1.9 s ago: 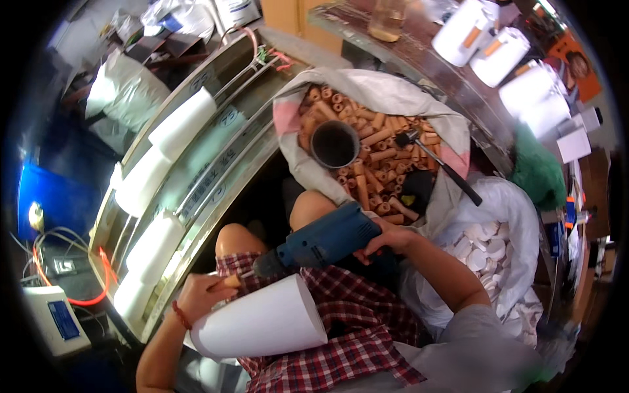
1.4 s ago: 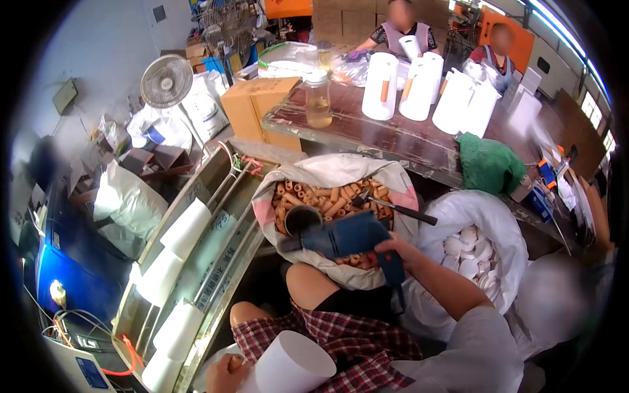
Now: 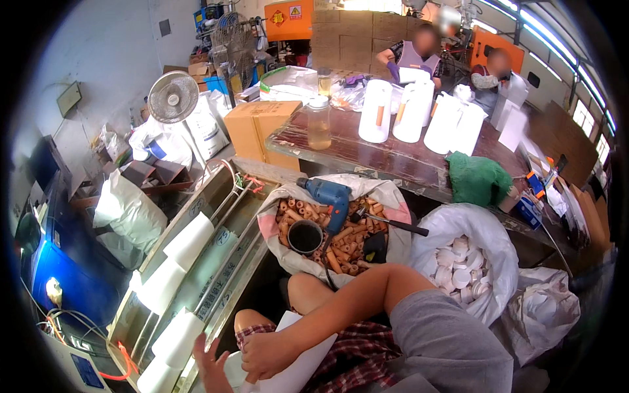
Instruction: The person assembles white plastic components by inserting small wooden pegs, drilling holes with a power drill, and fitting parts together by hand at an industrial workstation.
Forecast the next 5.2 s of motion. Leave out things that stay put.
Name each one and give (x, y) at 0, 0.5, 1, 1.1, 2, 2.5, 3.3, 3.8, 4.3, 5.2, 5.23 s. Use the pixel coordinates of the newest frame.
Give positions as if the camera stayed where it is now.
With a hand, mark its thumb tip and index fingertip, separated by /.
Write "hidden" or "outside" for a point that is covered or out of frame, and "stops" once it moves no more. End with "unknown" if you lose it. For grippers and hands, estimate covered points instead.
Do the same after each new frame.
white plastic jug with wooden handle: (295, 356) (338, 220) (370, 113) (363, 115) (420, 122) stops
left hand: (201, 350)/(201, 336) (213, 348)/(219, 344) (255, 335)/(260, 337) (258, 336)/(260, 337) (236, 336)/(241, 338) outside outside outside outside outside outside
right hand: (267, 378)/(257, 368) (345, 216)/(347, 214) (366, 127)/(369, 129) (356, 127)/(358, 130) (415, 128)/(420, 128) (415, 162)/(415, 155) (372, 206)/(370, 202) (318, 265)/(313, 260) outside outside outside

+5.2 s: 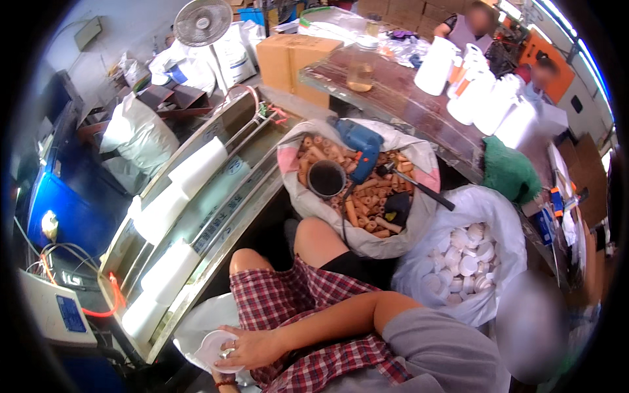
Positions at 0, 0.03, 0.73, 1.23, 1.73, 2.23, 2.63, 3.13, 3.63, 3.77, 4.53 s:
white plastic jug body: (170, 272) (170, 272) (170, 272) (170, 272) (157, 282) (149, 268) (172, 199) (150, 203) (169, 212) (175, 209) (235, 284)
white plastic jug body: (216, 354) (217, 353) (235, 170) (250, 171) stops
black and yellow work glove: (396, 208) (396, 208) (396, 208) (391, 213) (420, 193) (359, 179) (148, 192) (145, 234) (168, 222) (175, 221) (284, 255)
left hand: (212, 349)/(221, 340) (210, 349)/(219, 340) (199, 187)/(202, 186) (207, 195)/(212, 198) (193, 266)/(188, 260) (148, 236)/(130, 223) (151, 209)/(131, 206) (153, 232)/(146, 225) (158, 243)/(150, 236) (166, 243)/(155, 236) (188, 282)/(184, 270)
right hand: (243, 368)/(218, 363) (243, 367)/(218, 361) (395, 218)/(397, 200) (402, 219)/(400, 209) (439, 184)/(428, 173) (388, 167)/(368, 156) (140, 161)/(143, 168) (132, 219)/(133, 211) (168, 221)/(157, 209) (169, 219)/(163, 214) (297, 244)/(276, 230)

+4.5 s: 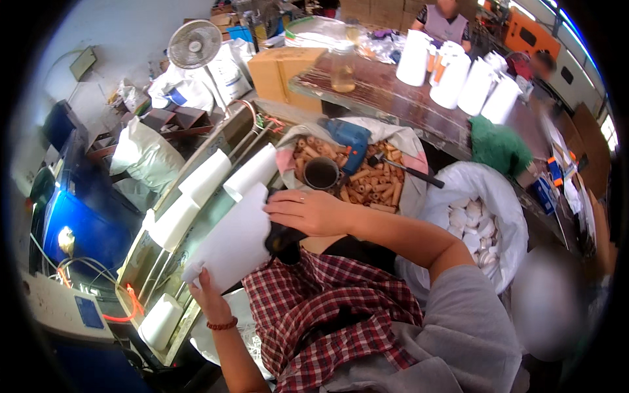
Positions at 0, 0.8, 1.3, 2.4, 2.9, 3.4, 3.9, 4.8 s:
white plastic jug body: (234, 241) (285, 271) (271, 270) (265, 289) (261, 288) (283, 286) (313, 268) (305, 254)
black and yellow work glove: (283, 236) (386, 200) stops
wooden peg handle: hidden hidden (375, 179) (245, 271) (242, 275) (242, 279) (242, 283) (255, 269)
left hand: (200, 270)/(197, 262) (234, 307)/(217, 300) (237, 291)/(223, 283) (252, 293)/(230, 281) (264, 299)/(230, 284) (262, 305)/(230, 288) (243, 296)/(236, 284) (259, 279)/(247, 268)
right hand: (293, 225)/(273, 212) (370, 186)/(377, 182) (372, 186)/(376, 175) (254, 282)/(249, 272) (251, 289)/(252, 281) (249, 298)/(249, 285) (305, 253)/(301, 245) (480, 234)/(487, 222)

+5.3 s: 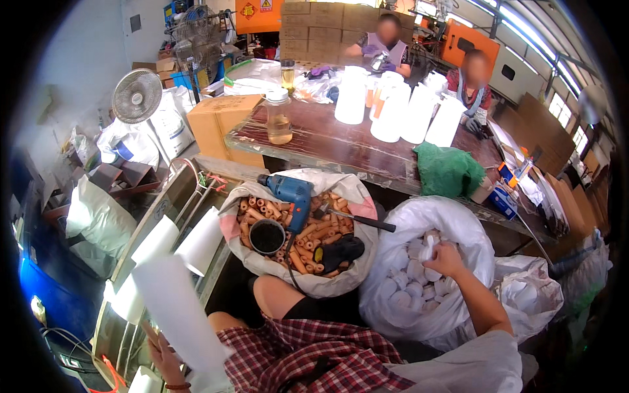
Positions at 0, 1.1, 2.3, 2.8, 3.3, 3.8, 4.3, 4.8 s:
white plastic jug body: (180, 314) (172, 292) (159, 304) (171, 295) (207, 282) (260, 368) (268, 372) (260, 369)
wooden peg handle: (150, 333) (187, 332) (180, 344) (187, 337) (170, 314) (193, 333) (210, 345) (224, 354)
round white plastic lid: (428, 252) (213, 275) (203, 295) (230, 288) hidden hidden hidden hidden
left hand: (166, 336)/(157, 324) (199, 316)/(203, 310) (191, 326)/(192, 321) (201, 322)/(195, 317) (189, 323)/(169, 311) (211, 368)/(207, 368) (215, 380)/(220, 381) (208, 356)/(214, 360)
right hand: (424, 267)/(433, 256) (214, 295)/(219, 268) (216, 302)/(202, 261) (233, 310)/(232, 271) (259, 330)/(251, 334) (238, 372)/(223, 355) (238, 389)/(239, 374) (289, 289)/(284, 277)

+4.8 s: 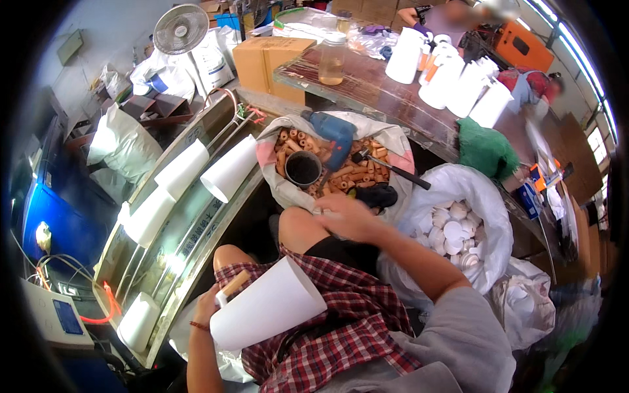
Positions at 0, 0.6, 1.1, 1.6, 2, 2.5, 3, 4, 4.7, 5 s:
blue power drill: (333, 129) (333, 129) (330, 128) (352, 130) (341, 180) (309, 233) (312, 230) (308, 231) (309, 234) (309, 236)
white plastic jug body: (267, 306) (271, 296) (271, 296) (271, 296) (271, 296) (271, 296) (271, 296) (271, 296) (266, 306) (244, 323)
wooden peg handle: (234, 285) (239, 281) (239, 281) (239, 281) (239, 281) (239, 281) (239, 281) (239, 281) (229, 289) (209, 297)
left hand: (215, 285)/(220, 291) (266, 195)/(266, 183) (307, 173)/(305, 169) (291, 170)/(289, 165) (220, 224)/(221, 223) (209, 257)/(213, 259) (214, 257)/(217, 256) (213, 261)/(216, 260) (228, 292)/(233, 293) (209, 298)/(211, 298)
right hand: (320, 221)/(317, 208) (345, 154)/(342, 158) (339, 136)/(331, 143) (358, 140)/(351, 145) (363, 195)/(353, 198) (334, 240)/(323, 243) (344, 232)/(334, 237) (332, 236)/(322, 244) (342, 234)/(331, 243) (344, 232)/(333, 235)

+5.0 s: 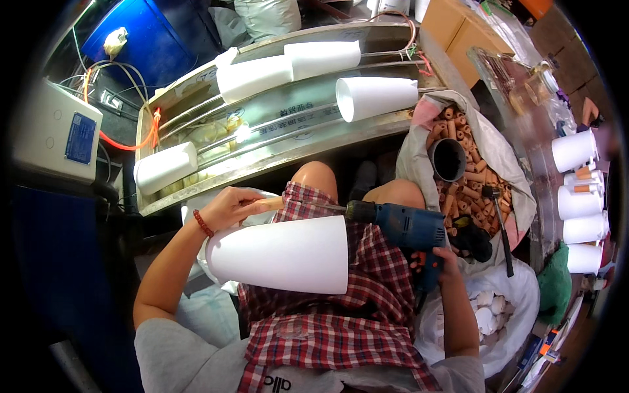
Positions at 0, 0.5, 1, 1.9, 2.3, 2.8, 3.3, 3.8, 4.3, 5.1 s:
blue power drill: (407, 226) (411, 227) (409, 228) (419, 233) (484, 228) (498, 159) stops
white plastic jug body: (279, 254) (282, 253) (294, 261) (313, 270) (323, 272) (344, 289) (372, 303) (394, 254) (579, 220) (577, 217)
wooden peg handle: (265, 204) (275, 200) (294, 206) (298, 219) (306, 227) (319, 240) (337, 258) (400, 192) (581, 236) (582, 224)
left hand: (266, 207)/(266, 205) (273, 204)/(273, 200) (291, 211)/(289, 205) (295, 231)/(295, 211) (282, 243)/(276, 239) (311, 295)/(286, 286) (340, 276)/(327, 190) (245, 269)/(269, 288) (275, 200)/(277, 210) (202, 269)/(190, 263)
right hand: (435, 249)/(420, 239) (438, 249)/(422, 239) (437, 250)/(419, 240) (440, 265)/(430, 252) (491, 259)/(480, 243) (496, 166)/(487, 163) (345, 263)/(345, 227) (393, 213)/(375, 181) (575, 226)/(570, 230) (559, 232)/(555, 239)

